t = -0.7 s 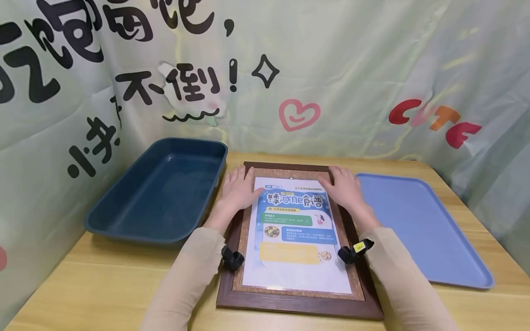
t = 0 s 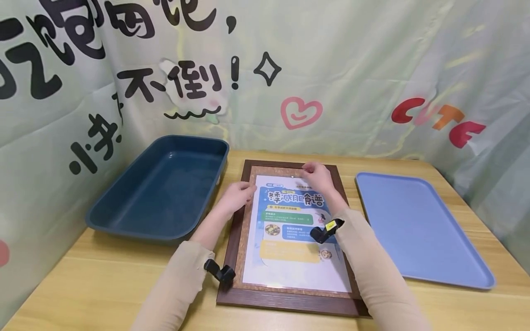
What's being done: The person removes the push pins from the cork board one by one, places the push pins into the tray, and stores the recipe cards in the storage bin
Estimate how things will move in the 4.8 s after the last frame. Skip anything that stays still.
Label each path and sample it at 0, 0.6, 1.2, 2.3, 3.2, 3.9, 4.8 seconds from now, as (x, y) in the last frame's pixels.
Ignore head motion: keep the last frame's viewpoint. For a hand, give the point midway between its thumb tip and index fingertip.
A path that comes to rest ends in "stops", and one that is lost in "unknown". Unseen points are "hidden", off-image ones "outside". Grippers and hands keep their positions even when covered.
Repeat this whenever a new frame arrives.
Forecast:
left hand: (258, 185) (260, 191) (260, 190) (260, 203) stops
right hand: (306, 170) (299, 176) (298, 176) (298, 177) (299, 176) stops

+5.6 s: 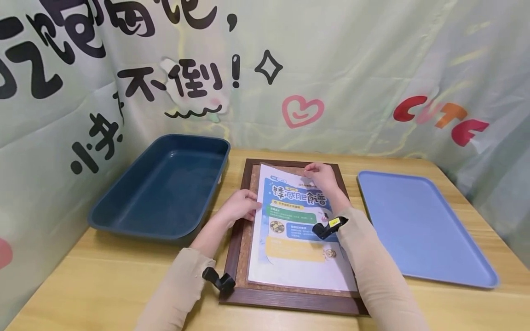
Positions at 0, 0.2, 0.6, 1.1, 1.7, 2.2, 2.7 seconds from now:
laminated recipe card: (301, 222) (303, 223) (302, 224) (300, 221) (282, 190) (246, 154) hidden
left hand: (265, 204) (265, 209) (265, 218) (263, 213) (245, 189) (201, 160) unknown
right hand: (310, 171) (311, 171) (321, 171) (366, 185) (411, 207) (420, 211) unknown

